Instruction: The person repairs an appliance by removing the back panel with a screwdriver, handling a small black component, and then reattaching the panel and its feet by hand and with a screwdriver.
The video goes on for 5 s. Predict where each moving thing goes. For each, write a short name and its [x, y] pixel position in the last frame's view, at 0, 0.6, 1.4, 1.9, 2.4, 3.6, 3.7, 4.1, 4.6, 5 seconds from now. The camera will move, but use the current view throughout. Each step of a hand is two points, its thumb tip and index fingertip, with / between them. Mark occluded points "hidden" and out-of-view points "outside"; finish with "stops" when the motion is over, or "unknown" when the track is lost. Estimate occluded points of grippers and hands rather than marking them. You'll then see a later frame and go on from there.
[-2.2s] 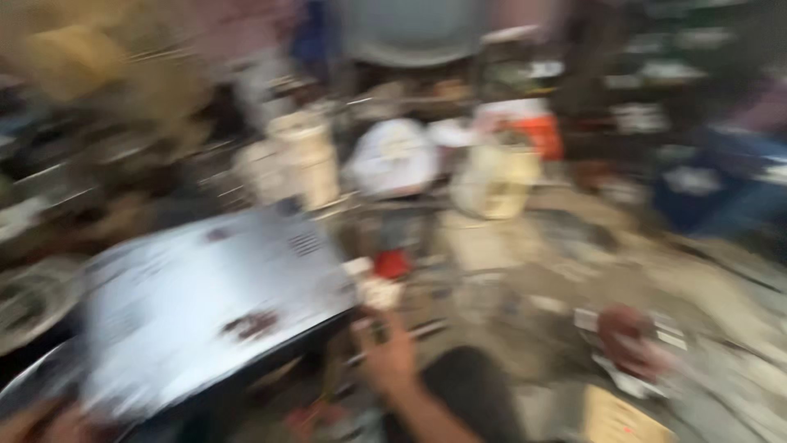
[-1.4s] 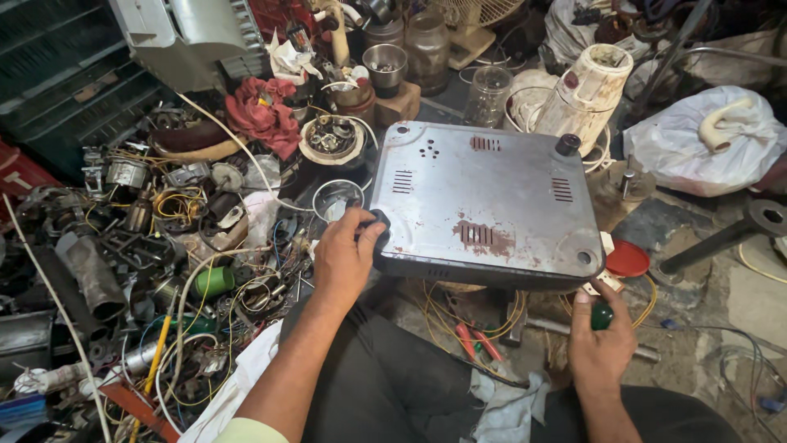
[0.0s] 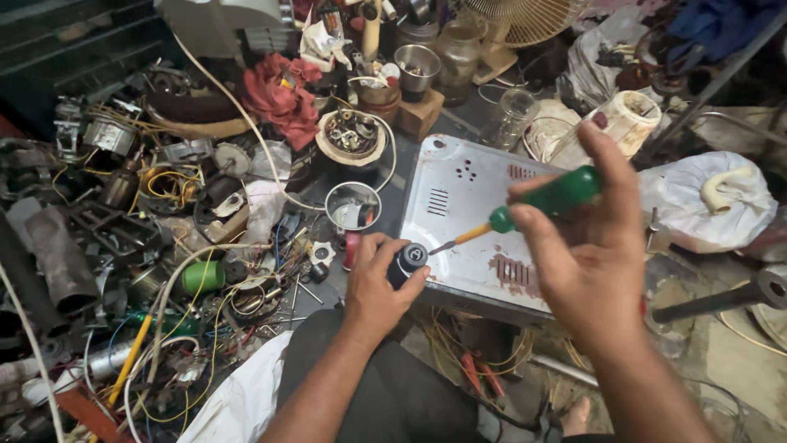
green-handled screwdriver: [516, 215] [476, 206] [446, 202] [450, 208] [445, 201] [449, 208] [454, 210] [447, 207] [446, 212] [443, 212]
right hand: [522, 211]/[587, 132] [479, 206]/[517, 135] [443, 201]/[449, 128] [455, 194]/[447, 137] [449, 194]/[445, 129] [453, 206]/[453, 129] [440, 208]/[445, 140] [447, 208]/[449, 127] [449, 205]/[445, 134] [439, 214]/[429, 155]

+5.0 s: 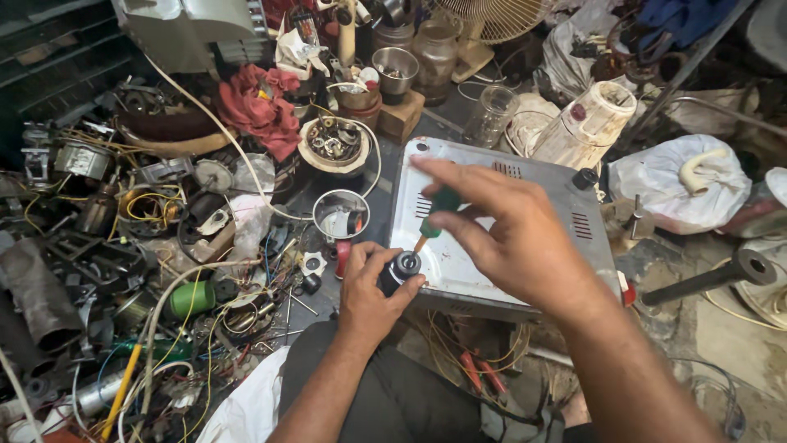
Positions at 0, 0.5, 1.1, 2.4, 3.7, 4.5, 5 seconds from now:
green-handled screwdriver: [433, 223] [445, 219] [706, 425] hidden [614, 352] [499, 225] [486, 233]
black rubber foot: hidden hidden [337, 321] [384, 150] hidden [394, 161] [396, 164]
left hand: [421, 281]/[400, 253] [420, 276]/[395, 248] [316, 309]/[313, 298] [391, 154]/[394, 144] [406, 161]/[410, 148] [406, 164]/[398, 152] [407, 166]/[397, 153]
right hand: [429, 224]/[414, 166] [443, 217]/[443, 157] [728, 395]/[702, 381] [627, 332]/[623, 320] [587, 332]/[617, 304] [537, 209]/[534, 201] [516, 215]/[514, 208]

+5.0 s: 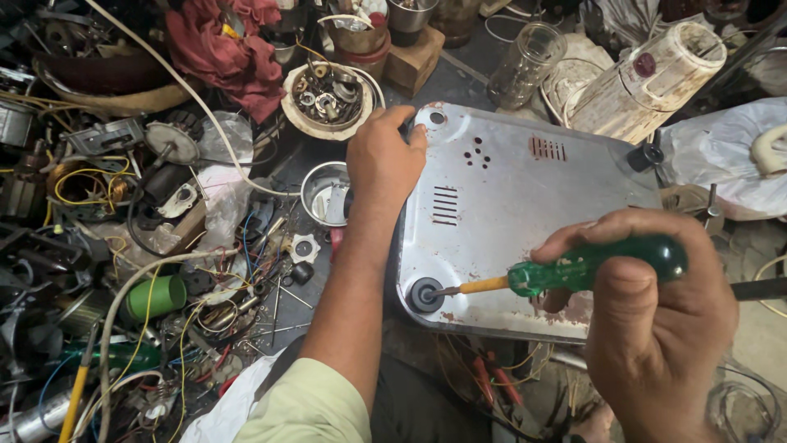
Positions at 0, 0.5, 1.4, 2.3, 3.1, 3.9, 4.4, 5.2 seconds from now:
green-handled screwdriver: [553, 274] [540, 292] [542, 284] [540, 281] [540, 278] [539, 335] [519, 270] [746, 304]
left hand: [422, 128]/[408, 110] [421, 128]/[409, 108] [421, 126]/[409, 108] [420, 126]/[409, 107] [420, 124]/[410, 106] [420, 122]/[410, 104] [409, 117]/[411, 94] [410, 120]/[423, 96]
right hand: [621, 264]/[601, 232] [538, 266]/[575, 263] [553, 265]/[600, 253] [543, 282]/[612, 203] [535, 266]/[609, 214] [502, 345]/[500, 306] [518, 306]/[524, 259] outside

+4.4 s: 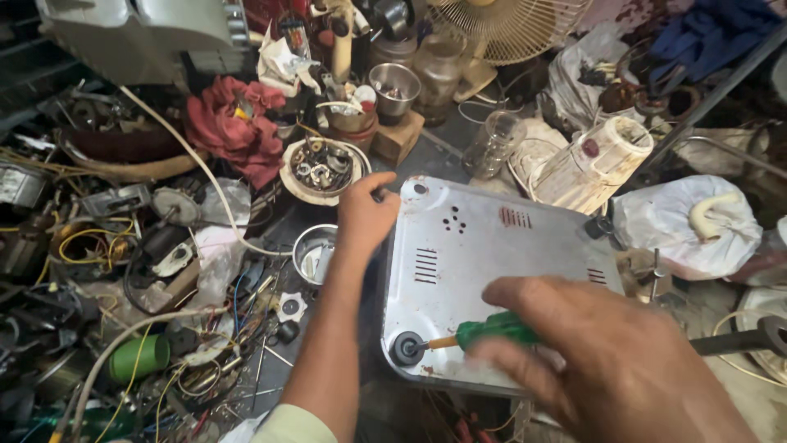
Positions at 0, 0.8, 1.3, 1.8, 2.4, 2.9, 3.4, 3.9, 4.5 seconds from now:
silver metal appliance (induction cooktop): [504, 273] [493, 287] [490, 308] [499, 295] [495, 290] [485, 284] [497, 297] [503, 290] [503, 290]
green-handled screwdriver: [482, 332] [662, 358] [639, 349] [626, 353] [627, 346] outside outside [646, 424] [629, 413]
black rubber foot: [380, 193] hidden hidden hidden hidden hidden hidden [359, 167] [394, 179]
left hand: [390, 193]/[391, 173] [391, 195]/[401, 175] [404, 228]/[377, 205] [404, 231]/[383, 197] [402, 224]/[399, 180] [396, 212]/[393, 166] [400, 219]/[392, 174] [380, 179]/[365, 157] [414, 171]/[397, 170]
right hand: [482, 365]/[485, 323] [700, 317]/[721, 270] [605, 281]/[604, 268] [603, 278]/[605, 263] [593, 282]/[596, 269] [635, 361]/[619, 343] [619, 394]/[635, 350] [672, 373]/[664, 363] [644, 363]/[637, 351]

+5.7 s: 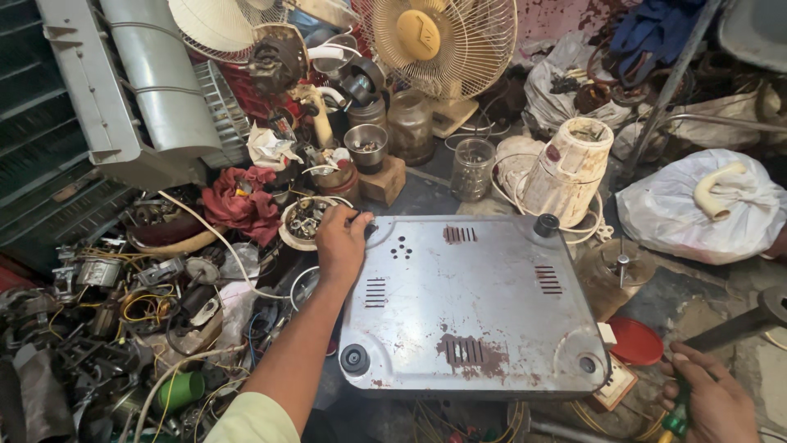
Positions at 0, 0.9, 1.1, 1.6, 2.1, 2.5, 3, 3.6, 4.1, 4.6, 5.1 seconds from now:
green-handled screwdriver: [676, 416] hidden hidden [495, 162] [378, 154] [377, 158] [351, 161] [349, 161] [348, 164] [352, 164] [358, 164]
left hand: [368, 215]/[356, 217] [375, 228]/[358, 209] [378, 229]/[362, 208] stops
right hand: [680, 359]/[674, 350] [709, 367]/[696, 356] [728, 365]/[724, 355] [510, 158]/[550, 97] [385, 143]/[391, 88] [383, 148]/[390, 94] [356, 149]/[338, 99] [342, 149]/[329, 102] [344, 153]/[331, 108] [348, 156]/[342, 101] [359, 155]/[349, 106]

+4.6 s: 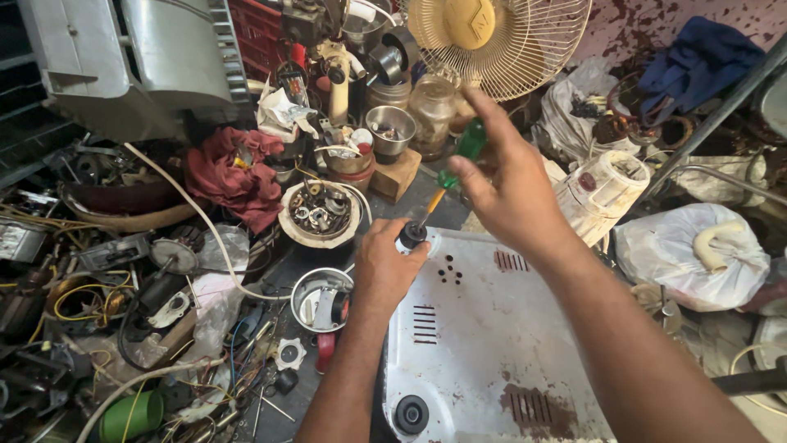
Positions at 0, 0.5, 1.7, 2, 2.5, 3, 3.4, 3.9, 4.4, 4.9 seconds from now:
green-handled screwdriver: [450, 176] [452, 176] [451, 177] [451, 179] [449, 177] [448, 178] [448, 177] [445, 174] outside outside
left hand: [426, 244]/[409, 219] [429, 245]/[408, 222] [429, 245]/[406, 222] [430, 245]/[406, 222] [429, 245]/[407, 222] [430, 244]/[411, 222] [428, 245]/[407, 221] [433, 249]/[409, 221] [455, 250]/[423, 200] outside/[678, 427]
right hand: [445, 164]/[462, 95] [456, 166]/[463, 102] [436, 163]/[454, 103] [439, 160]/[463, 111] [446, 160]/[453, 98] [444, 168]/[449, 103] [439, 166]/[462, 113] [445, 165]/[454, 108] outside outside

